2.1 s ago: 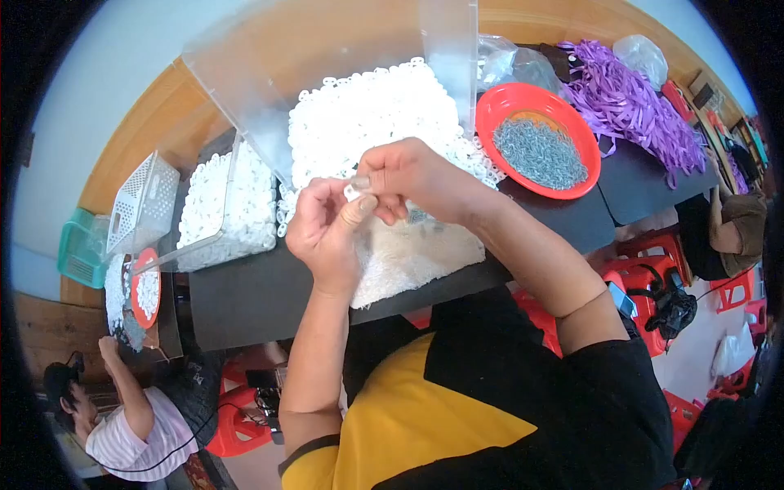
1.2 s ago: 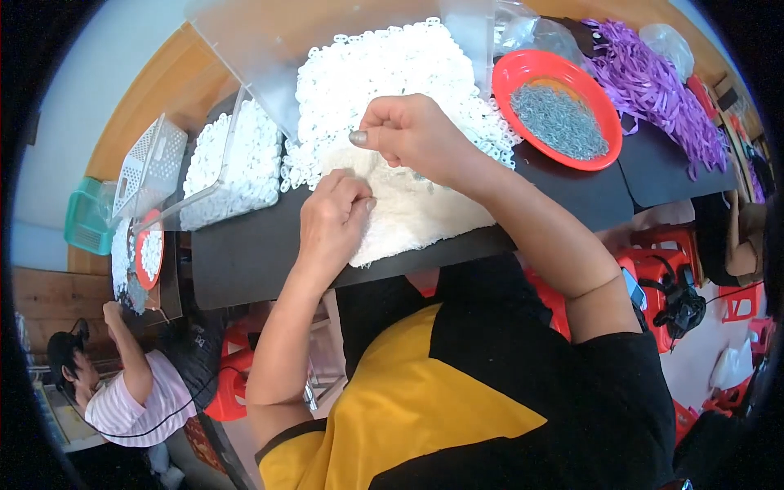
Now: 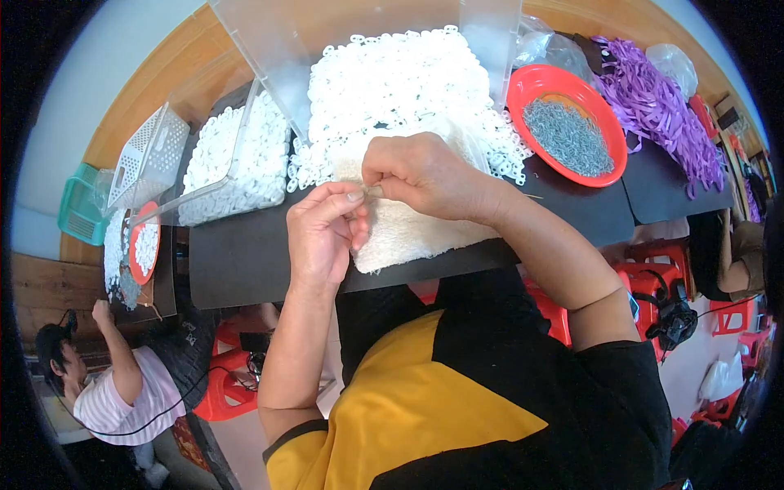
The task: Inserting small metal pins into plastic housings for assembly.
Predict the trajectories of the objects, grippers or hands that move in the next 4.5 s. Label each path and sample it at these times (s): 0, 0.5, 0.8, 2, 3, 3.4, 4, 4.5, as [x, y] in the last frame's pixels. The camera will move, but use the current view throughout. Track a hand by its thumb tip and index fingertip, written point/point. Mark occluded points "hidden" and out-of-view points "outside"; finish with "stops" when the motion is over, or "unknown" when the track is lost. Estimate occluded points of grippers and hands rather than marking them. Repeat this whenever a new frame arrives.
white plastic housing: hidden hidden hidden hidden [343, 201] [362, 185] [362, 165] [361, 167]
left hand: [353, 192]/[359, 190] [363, 194]/[363, 193] [359, 193]/[364, 195] [326, 196]/[319, 191] [336, 204]/[333, 198] [355, 182]/[344, 164] [357, 168]/[362, 165] [351, 167]/[358, 167]
right hand: [379, 187]/[376, 178] [386, 187]/[384, 181] [387, 179]/[386, 171] [382, 190]/[380, 184] [374, 188]/[375, 181] [372, 177]/[371, 175] [373, 161]/[371, 156] [378, 160]/[378, 156]

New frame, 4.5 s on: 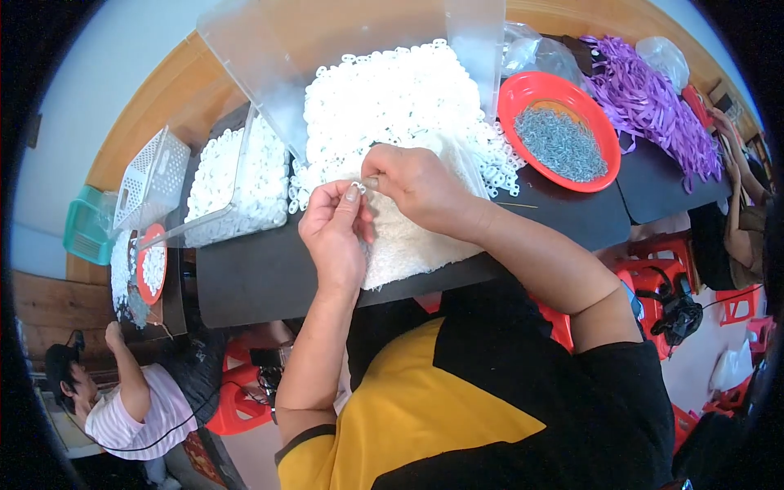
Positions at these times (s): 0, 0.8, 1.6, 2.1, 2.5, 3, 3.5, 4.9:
white plastic housing: [359, 187] [356, 192] [357, 203] [367, 206] [379, 207] [350, 201] [361, 184] [375, 201]
left hand: [349, 187]/[356, 187] [351, 193]/[355, 193] [358, 206]/[360, 207] [366, 209]/[365, 213] [379, 213]/[371, 216] [347, 205]/[352, 205] [358, 187]/[362, 189] [383, 209]/[367, 185]
right hand: [374, 180]/[374, 176] [372, 189]/[370, 184] [375, 202]/[370, 194] [375, 198]/[371, 190] [334, 159]/[335, 158] [367, 174]/[370, 180] [385, 174]/[382, 179] [383, 191]/[384, 199]

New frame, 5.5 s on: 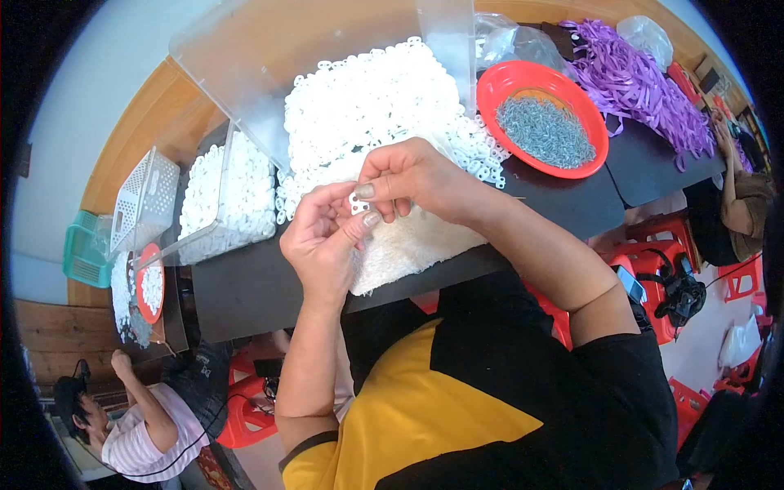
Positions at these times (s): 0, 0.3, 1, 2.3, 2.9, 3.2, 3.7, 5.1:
white plastic housing: [359, 203] [357, 209] [356, 221] [351, 216] [356, 221] [357, 215] [278, 204] hidden
left hand: [371, 210]/[352, 187] [369, 215]/[351, 198] [370, 221]/[350, 212] [372, 223]/[347, 209] [372, 223]/[351, 214] [374, 217]/[351, 209] [298, 216]/[267, 198] [217, 175]/[202, 159]
right hand: [363, 189]/[366, 201] [359, 195]/[370, 211] [358, 210]/[375, 224] [357, 206]/[365, 217] [364, 211]/[368, 219] [362, 205]/[367, 214] [367, 178]/[370, 187] [380, 143]/[380, 155]

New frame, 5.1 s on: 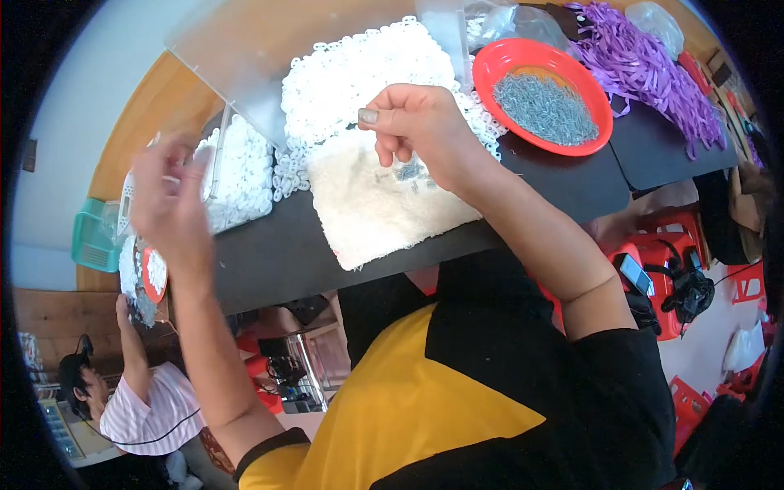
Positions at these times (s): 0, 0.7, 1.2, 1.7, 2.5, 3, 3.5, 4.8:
white plastic housing: hidden hidden hidden hidden [317, 226] [319, 232] [330, 185] [335, 184]
left hand: [208, 155]/[193, 140] [360, 180]/[356, 183] [336, 192]/[346, 192] [299, 196]/[291, 183] [310, 235]/[300, 223] [315, 235]/[308, 233] [324, 189]/[326, 183] [331, 185]/[330, 183]
right hand: [366, 117]/[367, 130] [367, 161]/[358, 151] [358, 193]/[352, 186] [350, 183]/[350, 178] [353, 183]/[355, 178] [352, 185]/[352, 180] [347, 176]/[346, 172] [348, 179]/[348, 175]

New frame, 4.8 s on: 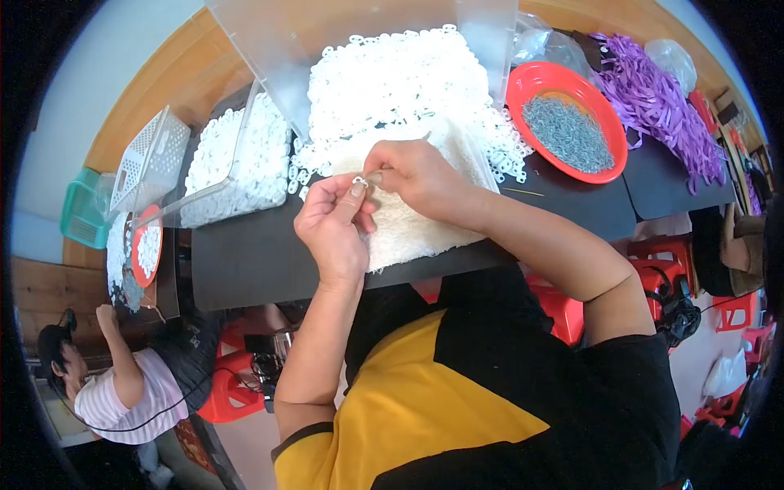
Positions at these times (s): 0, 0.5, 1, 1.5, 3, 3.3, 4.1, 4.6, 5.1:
white plastic housing: [360, 181] [364, 183] [366, 184] [361, 176] [340, 151] stops
left hand: [356, 182]/[356, 179] [358, 184]/[359, 184] [361, 185]/[361, 186] [361, 183]/[363, 183] [337, 153]/[343, 155] stops
right hand: [375, 178]/[374, 174] [375, 177]/[376, 171] [374, 180]/[374, 174] [381, 175]/[378, 171] [389, 157]/[388, 152] [392, 160]/[393, 157] [391, 171]/[399, 165] [385, 194]/[380, 186] [382, 181]/[379, 169]

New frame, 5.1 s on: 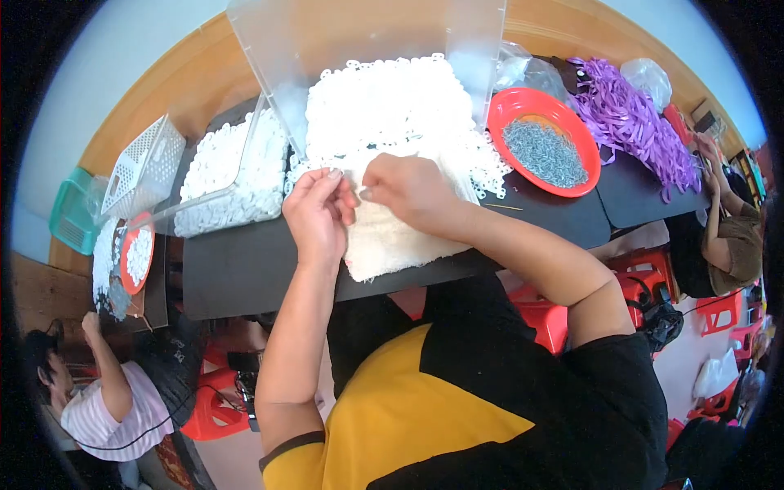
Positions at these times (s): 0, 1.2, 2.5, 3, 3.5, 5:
white plastic housing: [337, 171] [353, 175] [363, 176] [371, 187] [373, 191] [320, 188]
left hand: [333, 173]/[338, 175] [351, 177]/[357, 179] [363, 181]/[359, 169] [382, 196]/[370, 175] [384, 200]/[369, 185] [328, 192]/[300, 176]
right hand: [373, 198]/[371, 187] [374, 165]/[373, 168] [373, 170]/[372, 176] [379, 177]/[381, 188] [379, 182]/[381, 192] [402, 178]/[396, 179]

